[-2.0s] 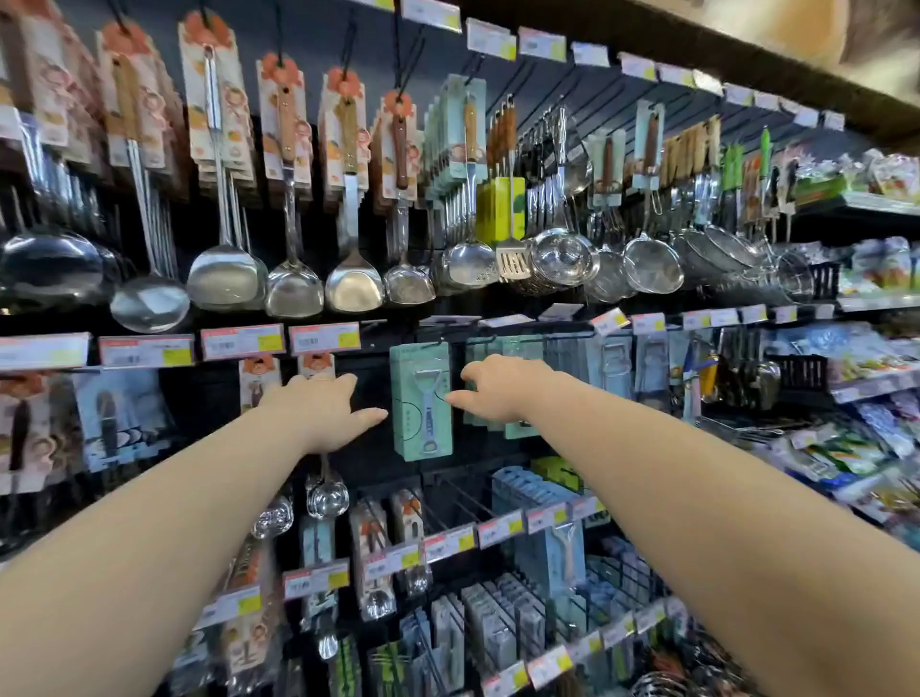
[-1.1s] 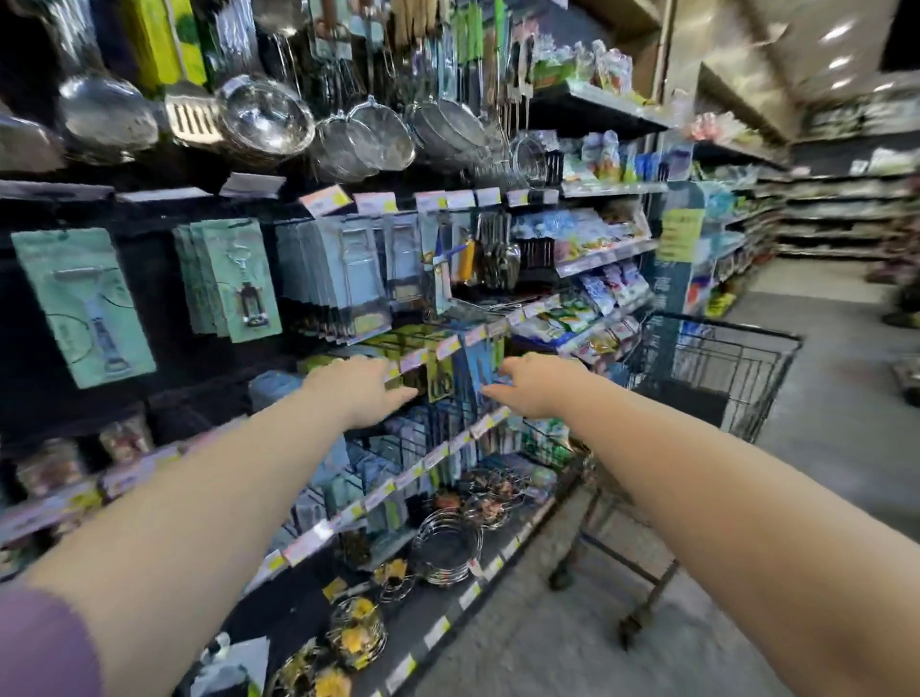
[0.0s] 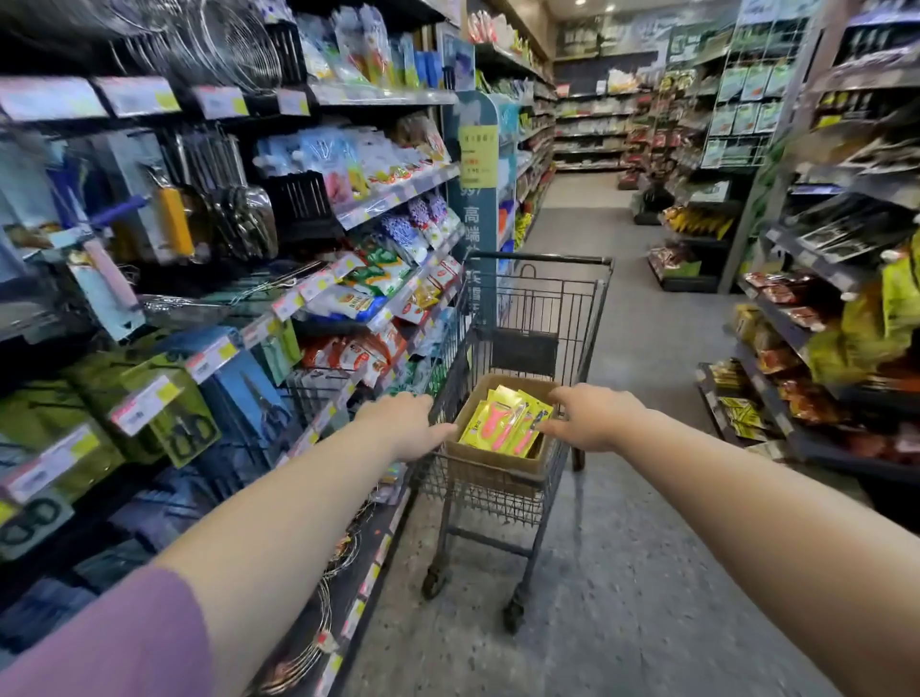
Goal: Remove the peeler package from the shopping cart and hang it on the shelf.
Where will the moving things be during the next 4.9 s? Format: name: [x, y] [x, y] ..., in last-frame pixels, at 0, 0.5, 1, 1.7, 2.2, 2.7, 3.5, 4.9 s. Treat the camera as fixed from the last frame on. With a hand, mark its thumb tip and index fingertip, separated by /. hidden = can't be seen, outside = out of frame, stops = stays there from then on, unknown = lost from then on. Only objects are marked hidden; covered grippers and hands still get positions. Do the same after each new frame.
yellow-green pink peeler and knife package: [496, 421] [496, 421] [496, 421] [496, 421] [497, 419] [479, 410] [482, 347] outside
yellow-green pink peeler and knife package: [529, 424] [529, 424] [529, 424] [529, 424] [527, 425] [518, 429] [526, 345] outside
left hand: [455, 422]/[425, 394] [470, 395]/[450, 379] [492, 383]/[473, 378] [484, 412]/[474, 407] [483, 420]/[482, 420] [471, 411]/[472, 407] [472, 344]/[468, 349] outside
right hand: [530, 420]/[544, 393] [527, 386]/[535, 374] [533, 381]/[538, 375] [516, 413]/[527, 415] [518, 432]/[522, 431] [516, 429]/[528, 435] [529, 346]/[536, 343] outside

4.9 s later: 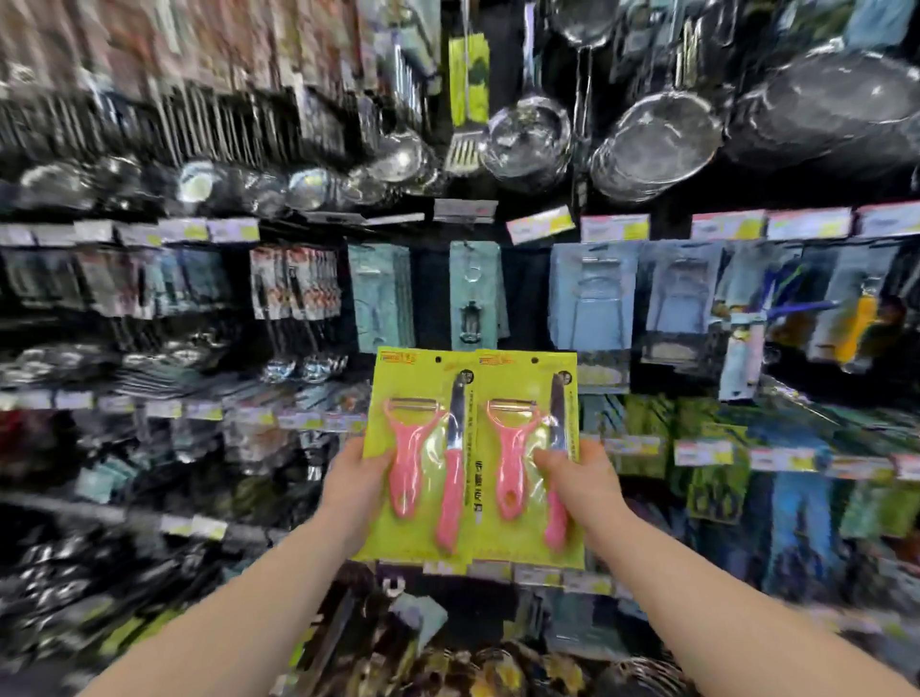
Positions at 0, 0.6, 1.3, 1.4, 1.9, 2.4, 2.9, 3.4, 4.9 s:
yellow-green pink peeler and knife package: [417, 454] [308, 426] [340, 336] [341, 329] [336, 317] [346, 319] [384, 312] [410, 308] [430, 300]
yellow-green pink peeler and knife package: [525, 457] [395, 413] [405, 314] [405, 306] [396, 298] [408, 300] [408, 262] hidden hidden
left hand: [392, 453]/[397, 456] [281, 424]/[286, 424] [319, 335]/[323, 335] [319, 328]/[324, 328] [313, 313]/[317, 316] [321, 311]/[323, 314] [353, 305]/[354, 308] [375, 297]/[377, 303] [402, 326]/[395, 301]
right hand: [537, 449]/[549, 441] [406, 410]/[424, 404] [415, 310]/[430, 304] [416, 303]/[435, 293] [408, 296]/[434, 286] [416, 296]/[438, 294] [386, 296]/[396, 294] [407, 291]/[422, 285] [434, 317]/[455, 300]

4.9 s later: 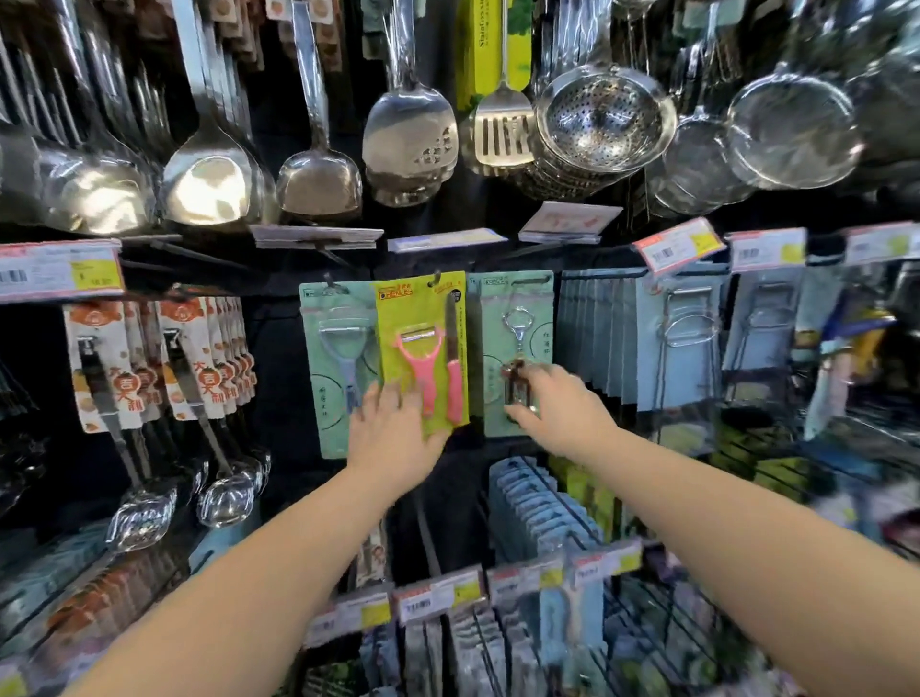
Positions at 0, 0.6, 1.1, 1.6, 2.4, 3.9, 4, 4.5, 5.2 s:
left hand: [446, 421]/[414, 376] [782, 580]/[739, 488] outside outside outside outside outside outside outside
right hand: [505, 400]/[521, 366] outside outside outside outside outside outside outside outside

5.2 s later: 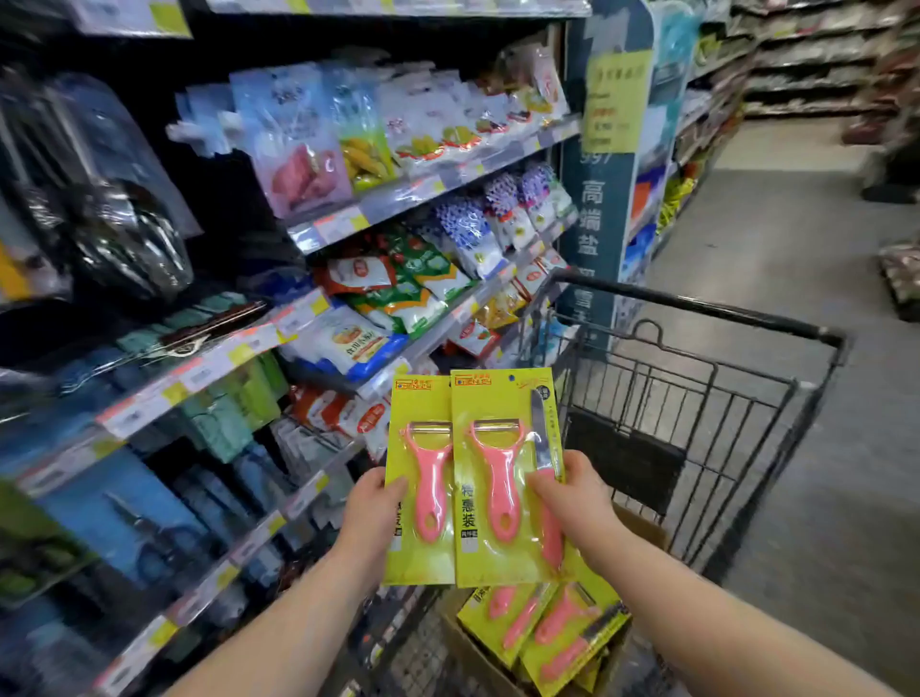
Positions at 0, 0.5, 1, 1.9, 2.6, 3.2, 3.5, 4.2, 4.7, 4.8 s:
yellow-green pink peeler and knife package: [507, 476] [40, 603] hidden hidden hidden hidden hidden hidden hidden hidden
yellow-green pink peeler and knife package: [421, 479] outside hidden hidden hidden hidden hidden hidden hidden hidden
left hand: [406, 484]/[417, 486] outside unknown
right hand: [531, 470]/[543, 457] [52, 590]/[114, 529] unknown

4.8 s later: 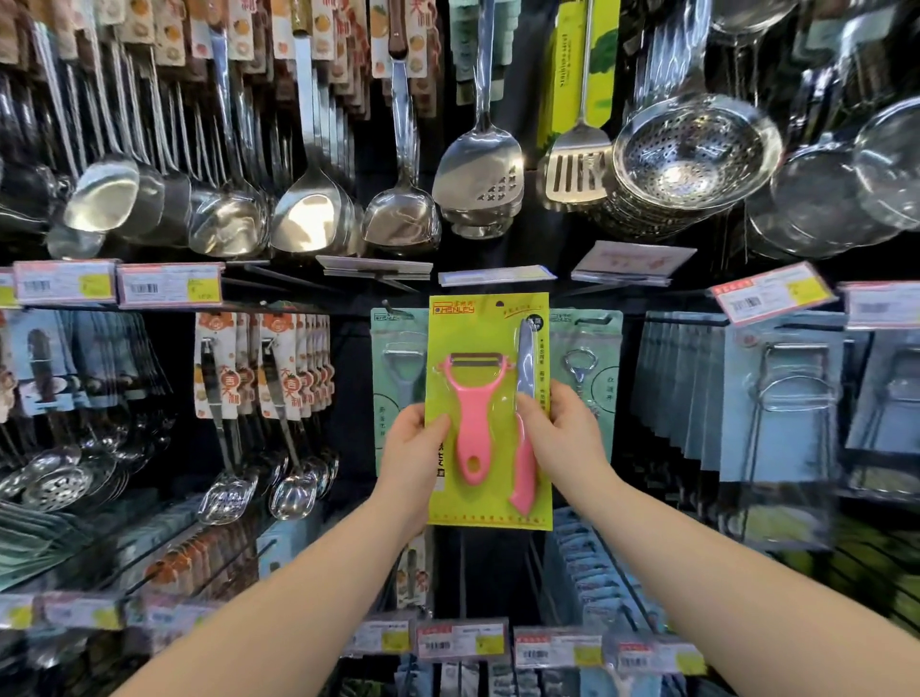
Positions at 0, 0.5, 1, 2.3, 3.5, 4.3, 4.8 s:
left hand: [448, 414]/[454, 416] [444, 419]/[452, 418] [448, 407]/[448, 407] outside unknown
right hand: [519, 391]/[532, 404] [515, 390]/[525, 382] [507, 384]/[514, 385] unknown

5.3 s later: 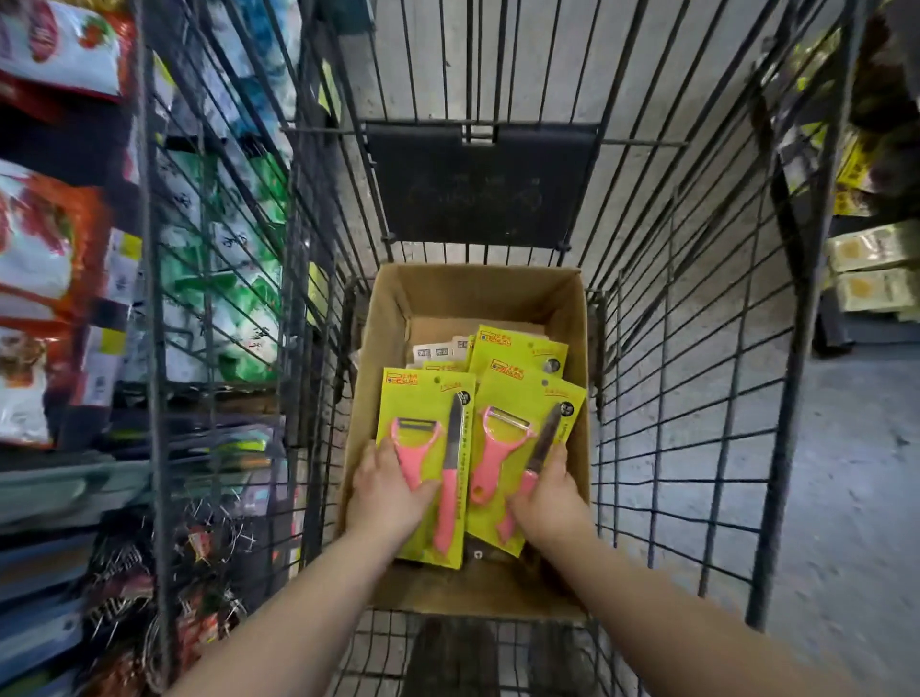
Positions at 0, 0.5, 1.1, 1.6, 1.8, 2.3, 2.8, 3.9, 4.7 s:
yellow-green pink peeler and knife package: [424, 463] [450, 475] [423, 475] [329, 475] outside hidden hidden hidden hidden
yellow-green pink peeler and knife package: [519, 454] [524, 457] [526, 452] [516, 392] [488, 432] hidden hidden hidden hidden
left hand: [438, 475]/[384, 430] [446, 469]/[413, 438] [434, 474]/[378, 442] [330, 457]/[190, 428] outside unknown
right hand: [515, 490]/[557, 438] [518, 469]/[571, 427] [537, 452]/[537, 449] [546, 374]/[539, 349] [552, 427]/[535, 377] unknown

